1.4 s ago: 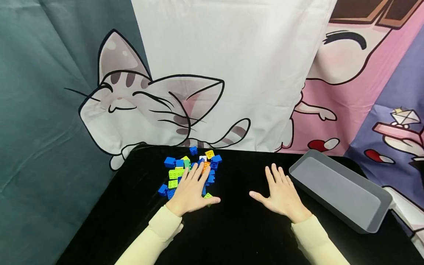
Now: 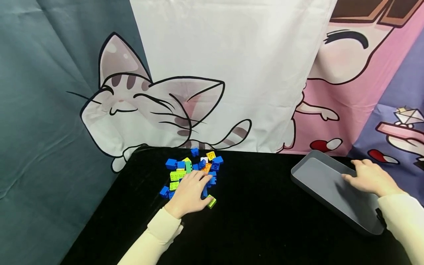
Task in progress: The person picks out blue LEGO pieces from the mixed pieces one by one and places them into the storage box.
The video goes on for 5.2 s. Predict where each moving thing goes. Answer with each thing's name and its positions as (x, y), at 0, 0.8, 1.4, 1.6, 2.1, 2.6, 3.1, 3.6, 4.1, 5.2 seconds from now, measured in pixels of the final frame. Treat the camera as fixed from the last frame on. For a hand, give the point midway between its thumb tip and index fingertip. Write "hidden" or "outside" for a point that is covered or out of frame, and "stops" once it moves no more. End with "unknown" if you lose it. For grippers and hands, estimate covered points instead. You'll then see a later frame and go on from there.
gray plastic storage tray: (341, 192) (338, 198) (293, 200) (278, 204) (259, 212) stops
wide rectangular blue brick: (205, 192) (205, 192) (205, 189) (208, 187) (225, 183) (242, 182) (247, 186) (249, 186) (263, 190) (263, 190)
left hand: (212, 187) (205, 191) (205, 189) (209, 189) (227, 185) (244, 184) (248, 187) (251, 188) (241, 180) (203, 173)
right hand: (349, 169) (358, 183) (320, 201) (305, 206) (286, 214) (279, 197) stops

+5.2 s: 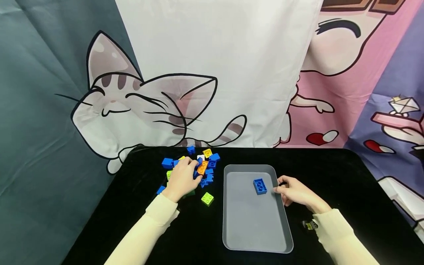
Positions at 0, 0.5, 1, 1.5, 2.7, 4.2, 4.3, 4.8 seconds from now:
long narrow blue brick: (195, 174) (195, 174) (194, 171) (216, 176) (245, 217) stops
left hand: (199, 171) (196, 173) (195, 172) (216, 177) (249, 204) (174, 194) (169, 193) (161, 195)

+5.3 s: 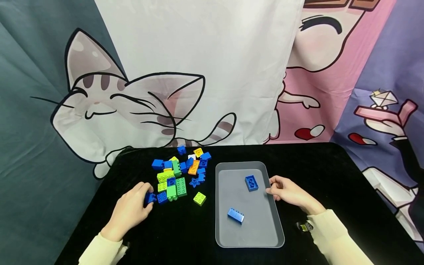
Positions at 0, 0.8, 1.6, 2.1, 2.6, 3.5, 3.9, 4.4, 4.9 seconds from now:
square blue brick: (150, 197) (201, 209) (240, 230) stops
square blue brick: (162, 197) (162, 197) (162, 197) (162, 197) (162, 197) (162, 197) (162, 197) (159, 194) (175, 189)
left hand: (151, 200) (204, 212) (243, 227) (231, 220) (207, 207) (163, 197) (162, 199) (156, 197) (173, 191)

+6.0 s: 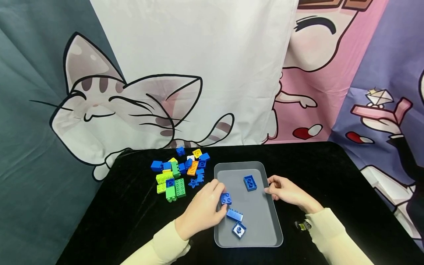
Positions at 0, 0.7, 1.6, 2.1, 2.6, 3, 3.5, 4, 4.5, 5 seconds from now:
square blue brick: (170, 183) (170, 183) hidden hidden hidden (180, 178) (203, 189) (218, 208) (221, 219) (222, 228)
left hand: (227, 200) (221, 193) (183, 178) (175, 178) (174, 178) (181, 178) (205, 188) (221, 210) (227, 221) (232, 216)

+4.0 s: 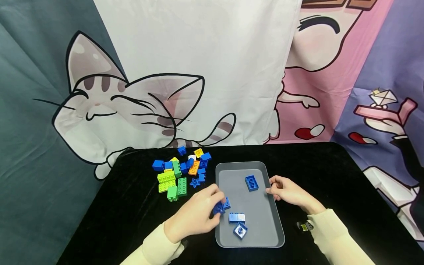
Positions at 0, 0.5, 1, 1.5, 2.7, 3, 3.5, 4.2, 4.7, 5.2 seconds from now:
square blue brick: (219, 208) (222, 219) (223, 228) stops
blue star-shaped piece: (195, 183) (195, 183) (195, 183) (195, 183) (195, 183) (195, 183) (195, 183) (205, 183) (223, 193) (235, 203)
left hand: (222, 210) (228, 222) (234, 216) (225, 204) (199, 183) (197, 185) (194, 185) (205, 184) (223, 193) (239, 203)

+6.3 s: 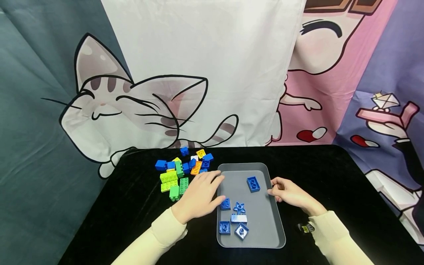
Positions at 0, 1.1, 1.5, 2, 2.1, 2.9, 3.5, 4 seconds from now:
small blue brick: hidden hidden hidden (207, 183) (208, 182) (226, 188) (231, 192) (235, 195)
left hand: (224, 188) (206, 182) (204, 182) (207, 182) (209, 181) (227, 187) (244, 199) (236, 192)

